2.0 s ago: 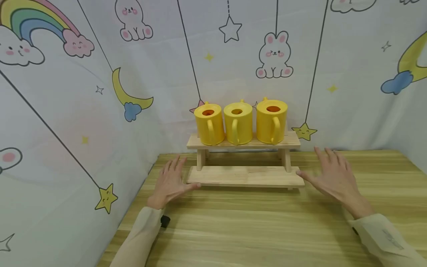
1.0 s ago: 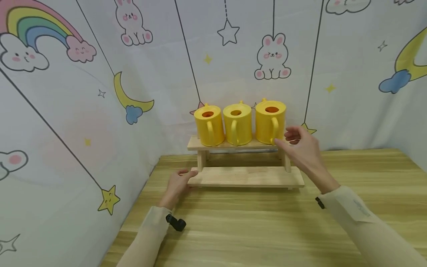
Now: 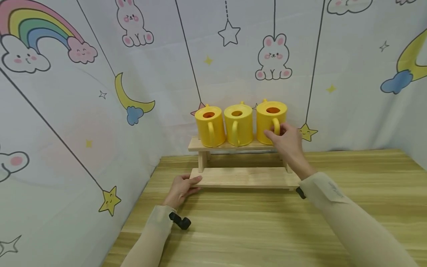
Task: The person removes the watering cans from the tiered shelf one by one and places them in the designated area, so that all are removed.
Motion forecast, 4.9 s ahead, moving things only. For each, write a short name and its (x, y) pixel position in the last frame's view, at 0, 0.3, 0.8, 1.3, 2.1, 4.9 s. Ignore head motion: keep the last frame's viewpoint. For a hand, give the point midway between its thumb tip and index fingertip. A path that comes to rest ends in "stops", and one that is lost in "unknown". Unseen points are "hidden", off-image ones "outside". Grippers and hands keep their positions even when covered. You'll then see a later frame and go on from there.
large yellow watering can: (272, 122) (271, 123) (271, 123) (272, 123) (313, 120) hidden
right hand: (263, 131) (262, 128) (267, 129) (273, 130) (315, 129) unknown

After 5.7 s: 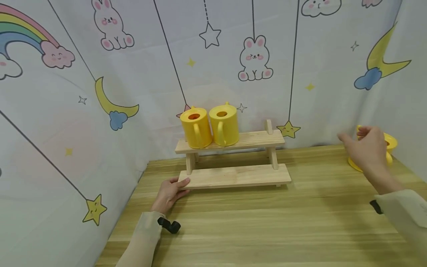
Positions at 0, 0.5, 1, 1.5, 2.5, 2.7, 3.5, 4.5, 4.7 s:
pale yellow watering can: (224, 125) (224, 125) (224, 125) (224, 125) (224, 124) (224, 124) (227, 125) (240, 124) (246, 124)
right hand: (344, 132) (290, 123) (247, 129) (223, 134) (210, 136) (210, 134) (224, 131) (242, 131) (249, 132)

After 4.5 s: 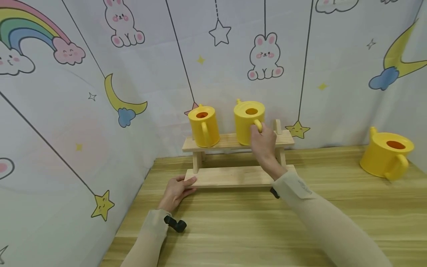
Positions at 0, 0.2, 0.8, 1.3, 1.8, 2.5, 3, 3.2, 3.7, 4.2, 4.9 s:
pale yellow watering can: (249, 123) (255, 123) (294, 121) (332, 126) (347, 143) (350, 153) stops
right hand: (250, 131) (258, 131) (295, 131) (332, 137) (346, 149) (348, 155) (349, 158) (347, 161) (348, 163) (354, 145) (284, 123)

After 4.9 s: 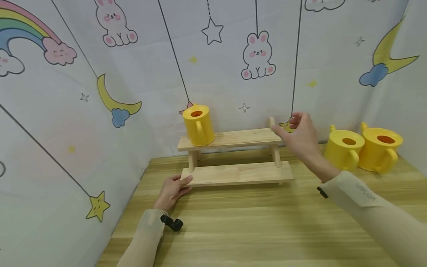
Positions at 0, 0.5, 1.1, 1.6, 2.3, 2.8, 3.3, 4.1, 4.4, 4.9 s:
small golden yellow watering can: (198, 125) (198, 125) (198, 125) (198, 125) (199, 125) (202, 126) (209, 123) (254, 120) (278, 121) (302, 124)
right hand: (277, 120) (223, 129) (196, 133) (193, 133) (193, 131) (200, 130) (208, 129) (255, 128) (279, 130) (304, 133)

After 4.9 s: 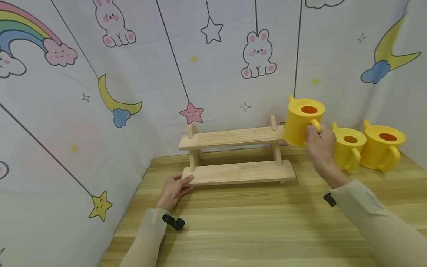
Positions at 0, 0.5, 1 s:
small golden yellow watering can: (304, 122) (313, 130) (313, 145)
right hand: (305, 131) (314, 139) (315, 149)

